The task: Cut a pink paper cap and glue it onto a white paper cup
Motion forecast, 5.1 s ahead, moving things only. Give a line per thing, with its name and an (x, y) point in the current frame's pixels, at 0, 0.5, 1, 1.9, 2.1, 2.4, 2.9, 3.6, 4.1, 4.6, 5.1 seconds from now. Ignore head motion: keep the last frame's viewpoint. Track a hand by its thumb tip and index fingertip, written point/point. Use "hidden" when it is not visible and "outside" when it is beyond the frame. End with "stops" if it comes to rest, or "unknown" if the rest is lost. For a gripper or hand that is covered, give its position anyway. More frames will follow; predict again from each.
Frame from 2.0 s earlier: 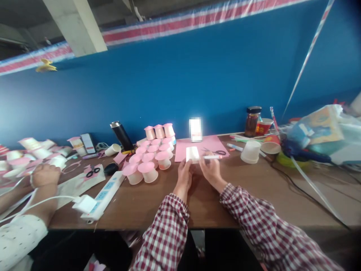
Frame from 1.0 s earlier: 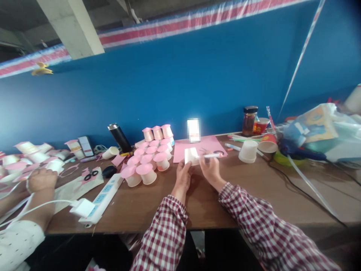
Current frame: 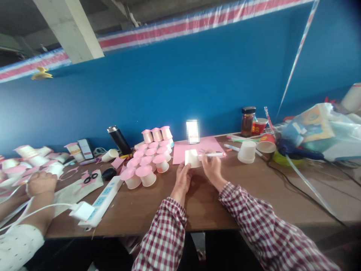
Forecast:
right hand: (204, 154)/(203, 155) (203, 154)/(203, 155) (204, 154)/(203, 155) (201, 155)/(201, 156) (200, 155)/(200, 156) (199, 157)/(198, 158) (197, 158)/(197, 159) (198, 158)/(197, 159) (199, 156)/(199, 157) stops

